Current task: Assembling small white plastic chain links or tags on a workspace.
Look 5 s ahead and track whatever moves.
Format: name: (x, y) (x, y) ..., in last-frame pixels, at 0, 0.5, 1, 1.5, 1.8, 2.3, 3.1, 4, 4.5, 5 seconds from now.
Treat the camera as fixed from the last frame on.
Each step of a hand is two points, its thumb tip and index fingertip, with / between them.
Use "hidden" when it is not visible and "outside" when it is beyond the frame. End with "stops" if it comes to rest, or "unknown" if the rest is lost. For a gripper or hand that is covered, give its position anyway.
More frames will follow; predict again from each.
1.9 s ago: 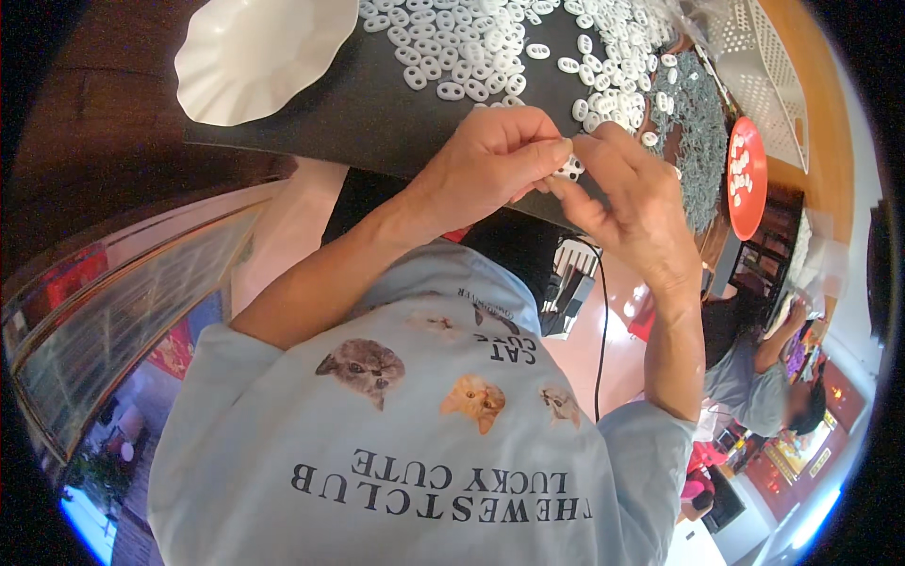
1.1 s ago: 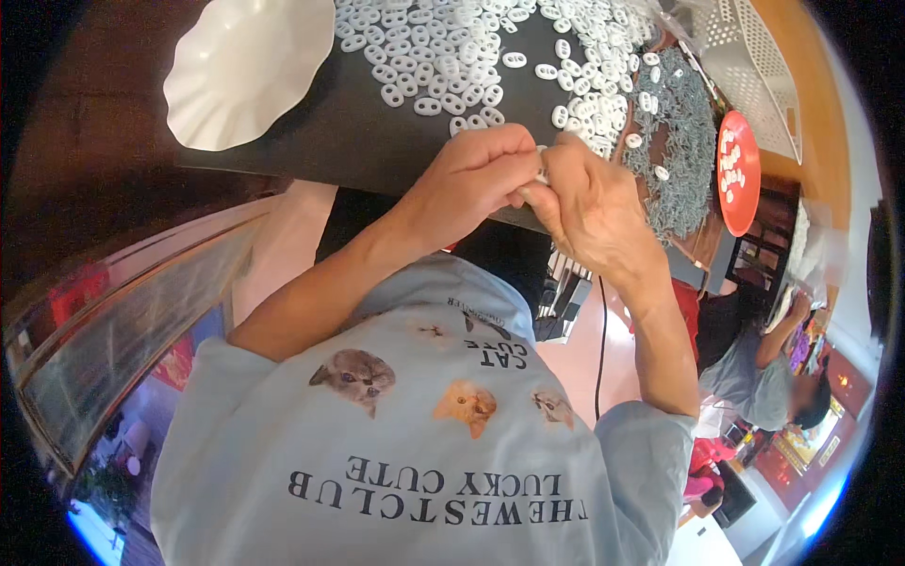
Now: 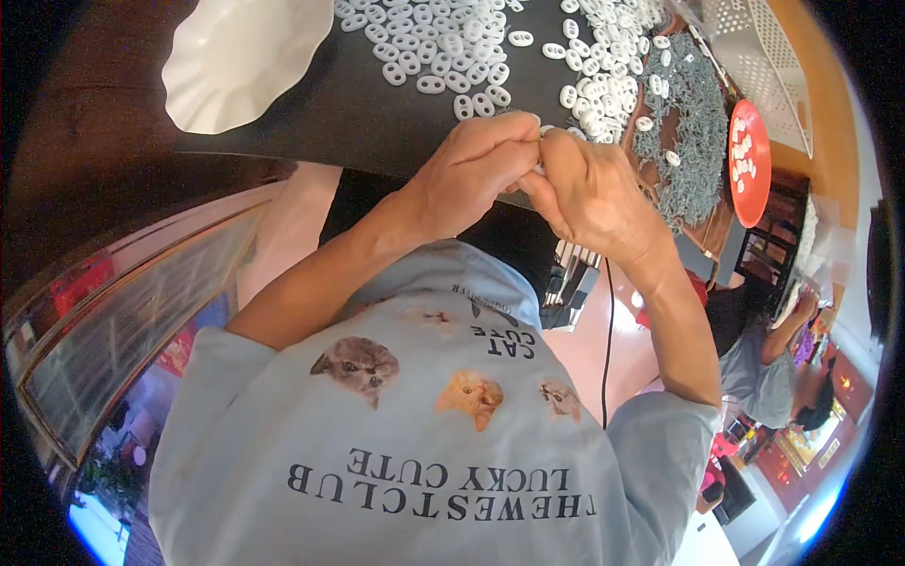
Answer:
white oval plastic cord lock: (540, 167) (546, 166) (553, 165) (744, 143) hidden hidden hidden hidden hidden hidden
left hand: (530, 152)/(513, 177) (525, 150)/(511, 176) (539, 147)/(525, 172) (547, 162)/(530, 179) stops
right hand: (526, 176)/(551, 161) (524, 168)/(546, 158) (579, 156)/(571, 160) (743, 150)/(735, 151) (721, 114)/(718, 123) (586, 15)/outside (599, 25)/(596, 10) (583, 20)/(569, 6) (571, 3)/(577, 1) (574, 0)/(585, 5)

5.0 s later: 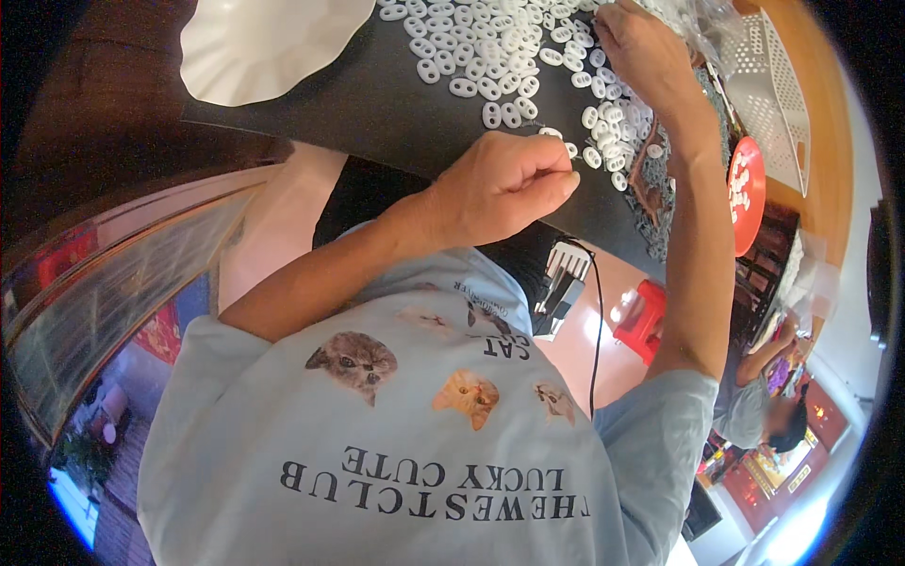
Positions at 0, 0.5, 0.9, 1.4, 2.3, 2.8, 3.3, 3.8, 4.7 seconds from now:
small white plastic insert: hidden hidden (550, 128) (561, 172) (568, 176) (569, 174) (568, 171) (565, 152) (577, 155)
left hand: (570, 187)/(548, 193) (567, 157)/(566, 167) (551, 141)/(563, 150) (557, 190)/(547, 196) (557, 171)/(549, 188) (557, 173)/(547, 191) (557, 171)/(549, 187) (562, 150)/(570, 172) (570, 154)/(570, 174)
right hand: (610, 27)/(618, 33) (599, 120)/(603, 101) (567, 170)/(568, 136) (679, 159)/(675, 157) (702, 168)/(699, 151) (697, 146)/(699, 138) (694, 146)/(696, 137) (603, 171)/(607, 162) (602, 155)/(604, 156)

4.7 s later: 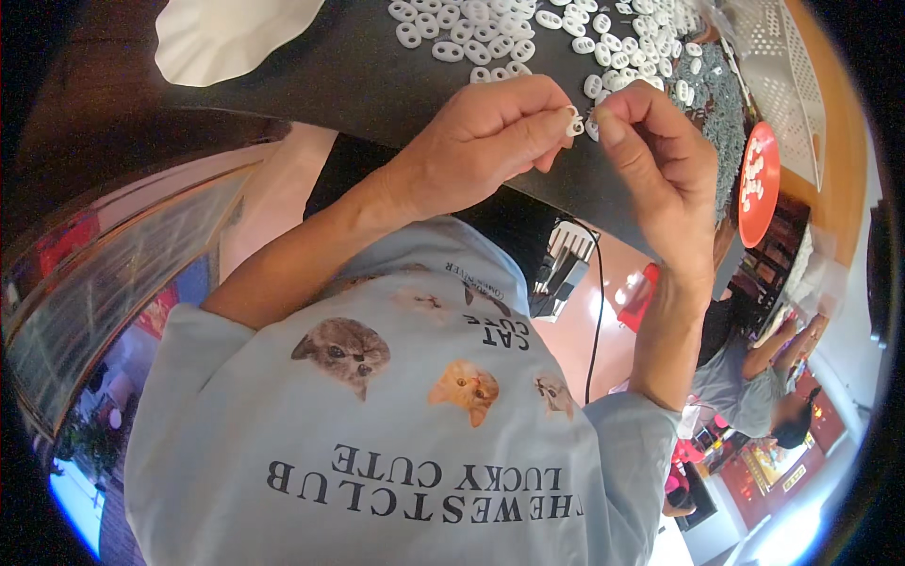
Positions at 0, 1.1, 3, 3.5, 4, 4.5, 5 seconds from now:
white oval plastic shell: (584, 45) (584, 45) (584, 45) (584, 45) (562, 38) (604, 109) (590, 123)
left hand: (566, 122)/(567, 144) (570, 134)/(560, 162) (565, 138)/(554, 163) stops
right hand: (603, 124)/(605, 125) (585, 123)/(592, 137) (592, 55)/(597, 35) (586, 61)/(590, 48) (569, 46)/(577, 37) (614, 105)/(608, 111) (600, 123)/(594, 129)

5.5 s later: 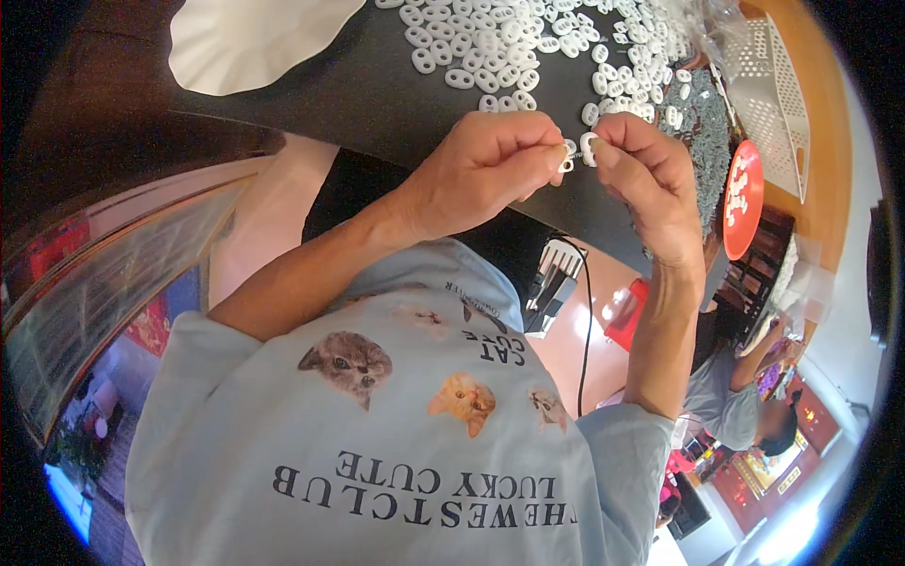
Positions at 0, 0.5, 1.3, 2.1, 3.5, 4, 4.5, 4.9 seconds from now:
white oval plastic shell: (588, 149) (576, 147) (575, 170) (575, 166) (581, 193) (745, 191) hidden hidden
left hand: (561, 160)/(549, 184) (564, 157)/(553, 185) (571, 148)/(560, 176) (566, 151)/(555, 178) (564, 172)/(551, 196) (563, 182)/(535, 196) stops
right hand: (598, 149)/(591, 152) (583, 155)/(579, 156) (565, 179)/(581, 147) (562, 184)/(582, 145) (568, 204)/(577, 190) (753, 192)/(742, 194) (646, 70)/(643, 54) (617, 81)/(604, 52)

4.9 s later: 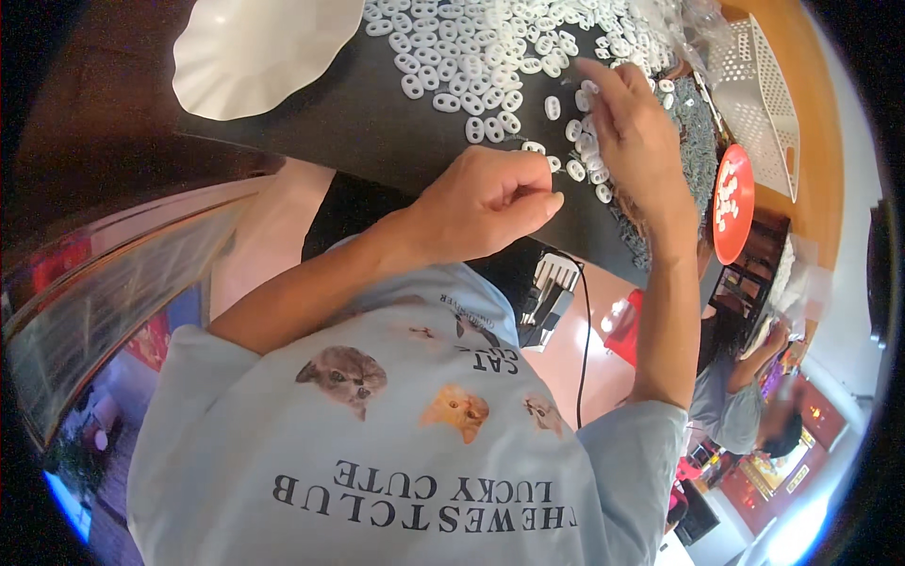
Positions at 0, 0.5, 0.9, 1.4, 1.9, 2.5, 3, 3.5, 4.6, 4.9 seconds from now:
left hand: (550, 204)/(525, 213) (553, 204)/(523, 212) (552, 208)/(522, 214) (550, 209)/(521, 211) (550, 209)/(521, 211) (549, 205)/(520, 211) (546, 205)/(521, 212) (528, 192)/(524, 201) (544, 167)/(543, 176) (540, 169)/(540, 180)
right hand: (599, 97)/(586, 70) (606, 91)/(599, 67) (604, 101)/(595, 77) (626, 81)/(622, 64) (594, 79)/(593, 69) (622, 81)/(621, 71) (609, 72)/(607, 59) (607, 65)/(606, 70) (609, 95)/(603, 77) (593, 69)/(592, 59)

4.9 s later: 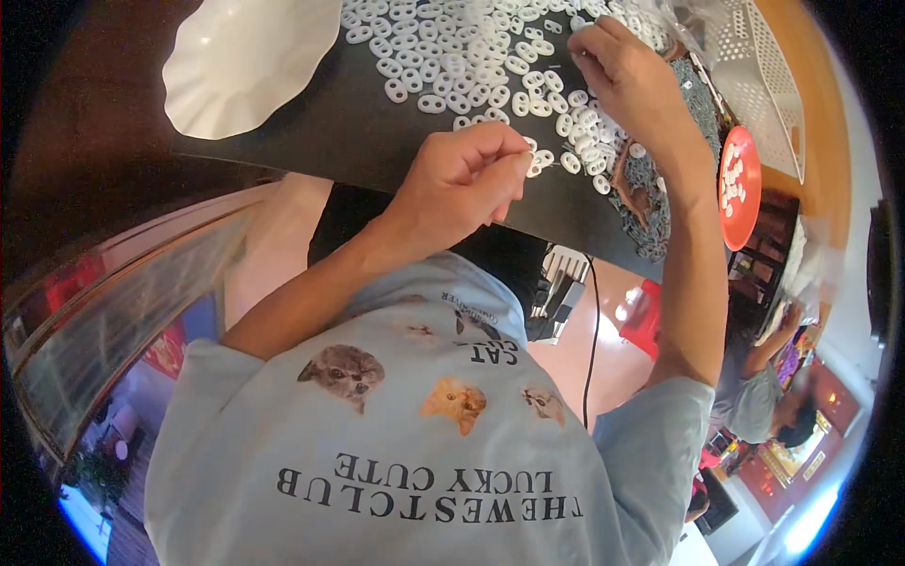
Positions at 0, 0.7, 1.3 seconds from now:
small gray metal spring: hidden (589, 100) (548, 142)
left hand: (527, 164)/(529, 175) (518, 141)/(538, 150) (523, 143)/(547, 153)
right hand: (580, 55)/(578, 45) (601, 109)/(608, 108) (573, 165)/(565, 146)

